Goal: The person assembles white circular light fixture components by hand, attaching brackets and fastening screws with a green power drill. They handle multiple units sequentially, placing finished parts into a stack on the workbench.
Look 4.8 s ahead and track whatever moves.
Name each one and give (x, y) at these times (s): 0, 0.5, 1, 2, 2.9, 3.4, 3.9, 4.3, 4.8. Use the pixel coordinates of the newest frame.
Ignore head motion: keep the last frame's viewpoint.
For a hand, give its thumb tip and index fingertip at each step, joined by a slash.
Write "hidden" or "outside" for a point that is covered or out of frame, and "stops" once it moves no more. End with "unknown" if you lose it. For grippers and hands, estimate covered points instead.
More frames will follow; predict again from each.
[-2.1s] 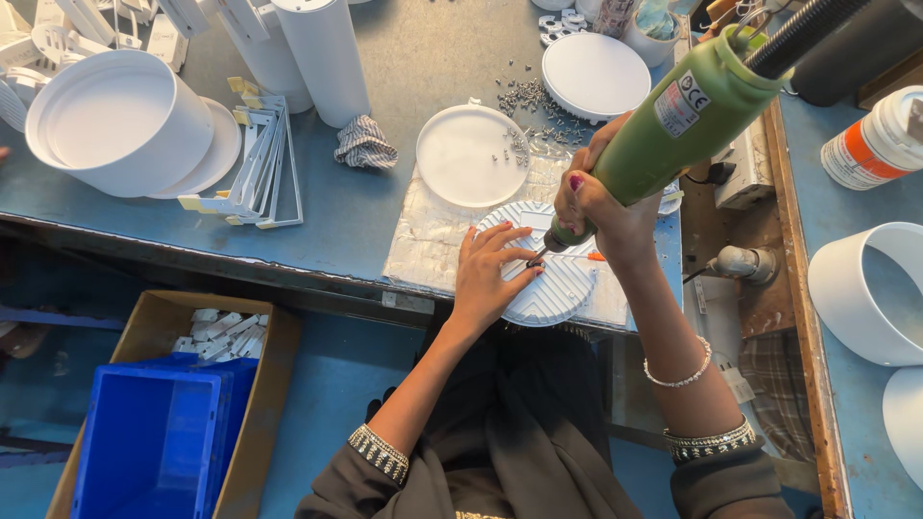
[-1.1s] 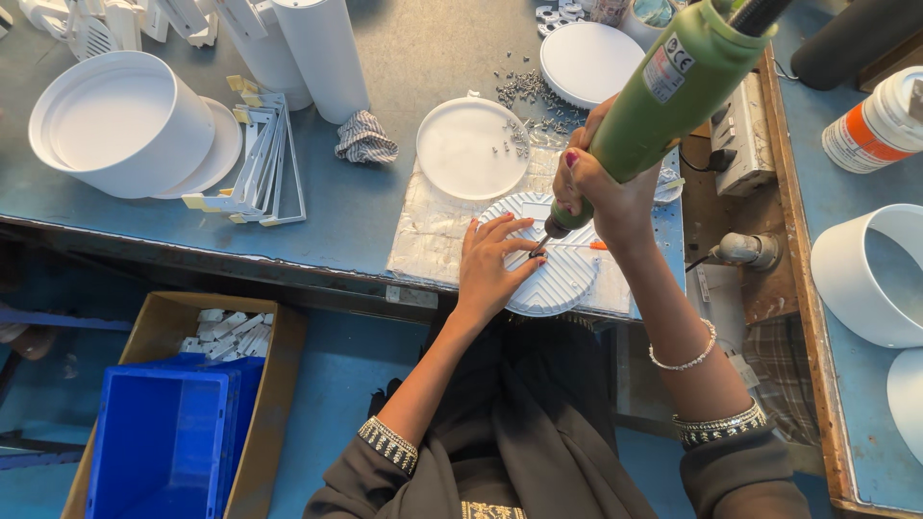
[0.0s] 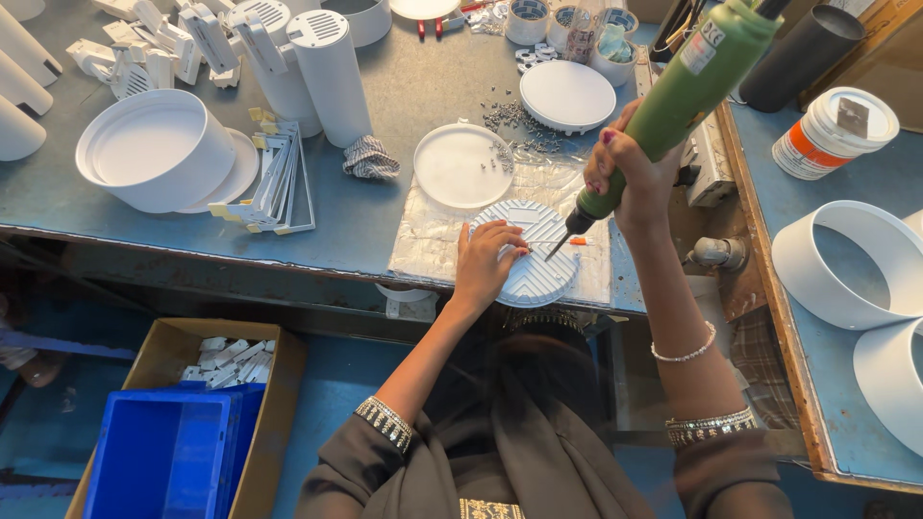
green electric screwdriver: (672, 108) (770, 124) (869, 139) (811, 123) (793, 137) (802, 131) (849, 155) (863, 134) (838, 100)
left hand: (524, 251)/(523, 248) (598, 279)/(595, 268) (630, 286)/(629, 280) (630, 285)/(629, 281) (630, 286)/(630, 281) (629, 284)/(627, 278) (621, 285)/(643, 280) (614, 278)/(627, 276) (627, 280)/(625, 279)
right hand: (609, 134)/(622, 127) (829, 146)/(718, 163) (886, 190)/(781, 181) (833, 199)/(749, 188) (808, 195)/(732, 189) (828, 190)/(740, 182) (898, 237)/(792, 218) (877, 225)/(776, 207) (854, 200)/(764, 187)

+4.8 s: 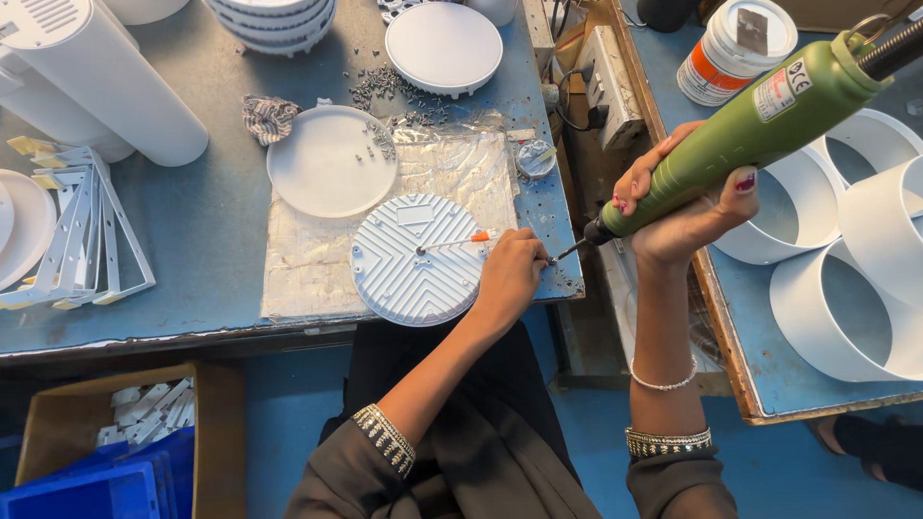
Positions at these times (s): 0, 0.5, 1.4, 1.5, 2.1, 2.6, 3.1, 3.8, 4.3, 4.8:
green electric screwdriver: (733, 137) (715, 138) (688, 130) (689, 131) (721, 120) (510, 76) stops
small black cable clamp: (552, 261) (547, 263) (546, 261) (546, 261) (545, 263) (453, 311) (418, 254) hidden hidden hidden
left hand: (545, 262)/(543, 260) (543, 262)/(542, 261) (540, 262)/(539, 265) (539, 263)/(539, 264) (533, 264)/(532, 263) (445, 307)/(449, 300) (416, 273)/(428, 257) (358, 240)/(366, 233) stops
right hand: (762, 174)/(666, 156) (753, 183)/(662, 165) (733, 169)/(648, 155) (735, 165)/(645, 154) (779, 101)/(687, 90) (464, 307)/(458, 298) (421, 287)/(424, 271) (437, 248)/(431, 238) stops

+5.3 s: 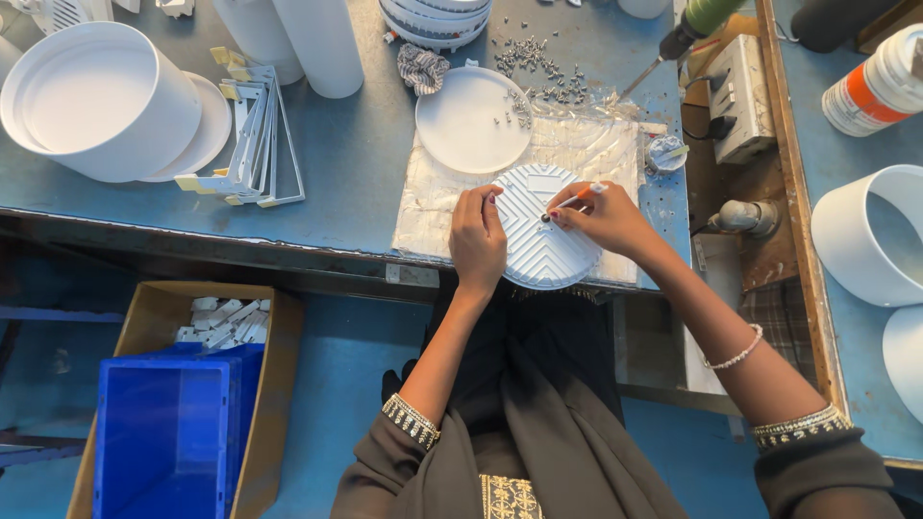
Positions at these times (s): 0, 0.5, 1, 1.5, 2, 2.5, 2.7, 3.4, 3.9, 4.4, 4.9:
small black cable clamp: hidden hidden hidden hidden hidden hidden hidden (572, 223) (582, 215) (549, 224) (546, 228)
left hand: (491, 197)/(498, 191) (493, 199)/(499, 191) (491, 198)/(497, 190) (494, 198)/(500, 190) (495, 197)/(500, 191) (495, 197)/(501, 191) (495, 196)/(501, 189) (574, 226)/(574, 214) (550, 241)/(557, 222) (542, 268)/(554, 246) (533, 254)/(542, 238)
right hand: (555, 214)/(552, 209) (554, 221)/(554, 217) (552, 220)/(547, 217) (555, 214)/(552, 209) (558, 216)/(554, 212) (560, 228)/(557, 214) (546, 259)/(554, 231) (582, 232)/(572, 224) (591, 225)/(586, 210) (556, 228)/(554, 218) (559, 232)/(549, 225)

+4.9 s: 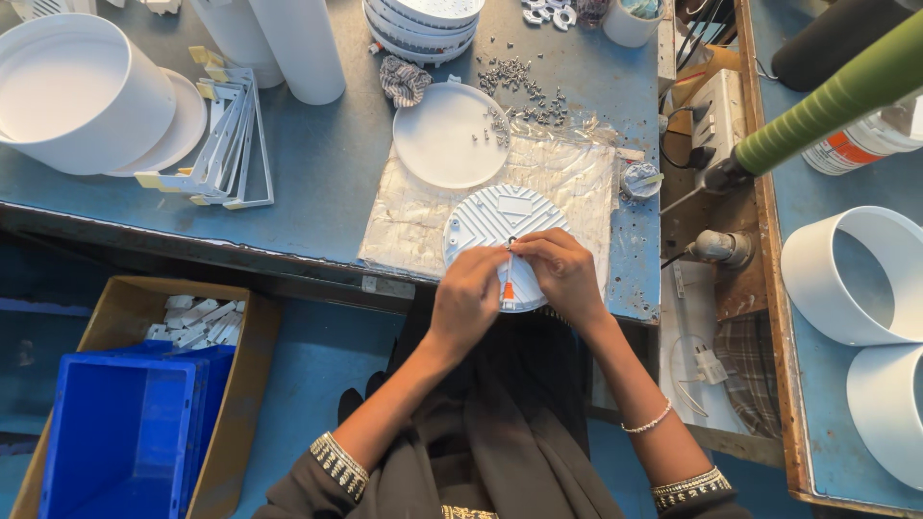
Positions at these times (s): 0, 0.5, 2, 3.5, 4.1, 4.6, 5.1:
green electric screwdriver: (844, 98) (844, 98) (812, 100) (710, 123) (673, 121) (665, 103) (662, 109)
left hand: (498, 273)/(507, 258) (502, 253)/(502, 246) stops
right hand: (526, 252)/(516, 245) (521, 262)/(515, 248) (837, 142)/(771, 103) (729, 184)/(640, 148) (700, 176)/(611, 158) (701, 153)/(604, 145) (702, 159)/(612, 153)

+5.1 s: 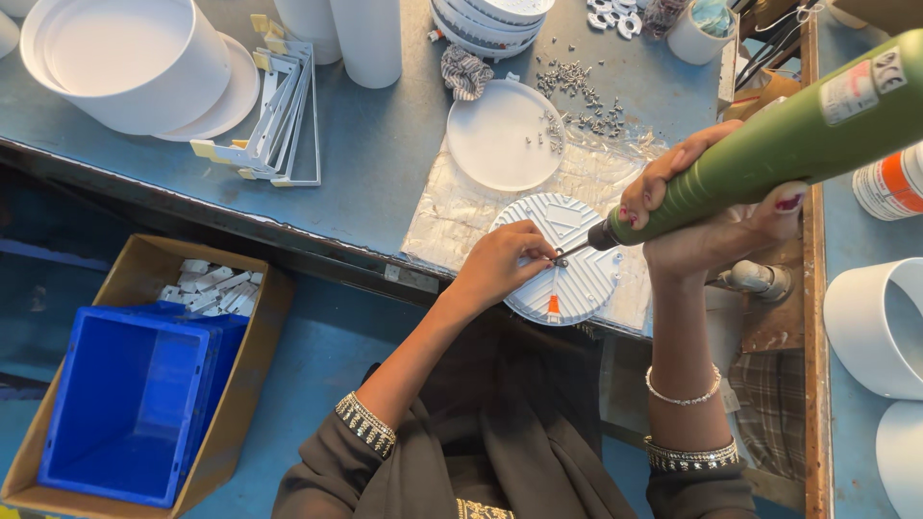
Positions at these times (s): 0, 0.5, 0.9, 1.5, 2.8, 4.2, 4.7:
green electric screwdriver: (772, 147) (770, 153) (769, 145) (779, 168) (775, 166) (802, 177) (789, 176)
left hand: (548, 266)/(553, 258) (533, 233)/(545, 209) (515, 224)/(536, 203) stops
right hand: (800, 203)/(690, 180) (650, 165)/(672, 169) (663, 160)/(678, 162) (692, 168)/(713, 163) (665, 173)/(687, 166) (699, 176)/(713, 177) (680, 189)/(700, 182)

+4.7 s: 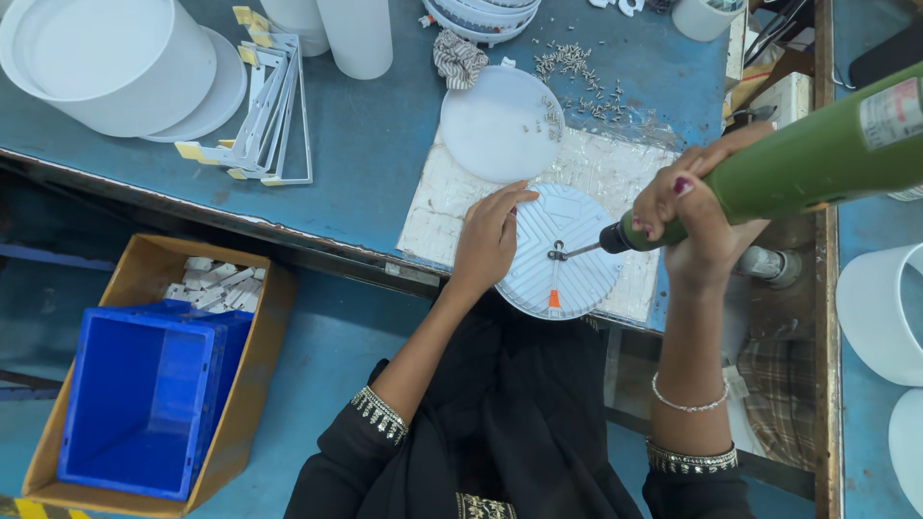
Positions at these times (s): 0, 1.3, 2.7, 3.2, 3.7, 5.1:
green electric screwdriver: (800, 161) (783, 145) (749, 142) (824, 95) outside outside
white ribbed light fixture disc with wire: (557, 251) (553, 237) (551, 238) (562, 263) (628, 258) (764, 47)
left hand: (509, 216)/(532, 197) (508, 220)/(530, 200) (509, 219)/(530, 201) (535, 323)/(553, 298) (549, 172)/(563, 188) (577, 358)/(635, 345)
right hand: (683, 178)/(704, 171) (652, 184)/(677, 167) (622, 178)/(648, 163) (765, 110)/(775, 109) (737, 267)/(738, 267) (575, 251)/(582, 248)

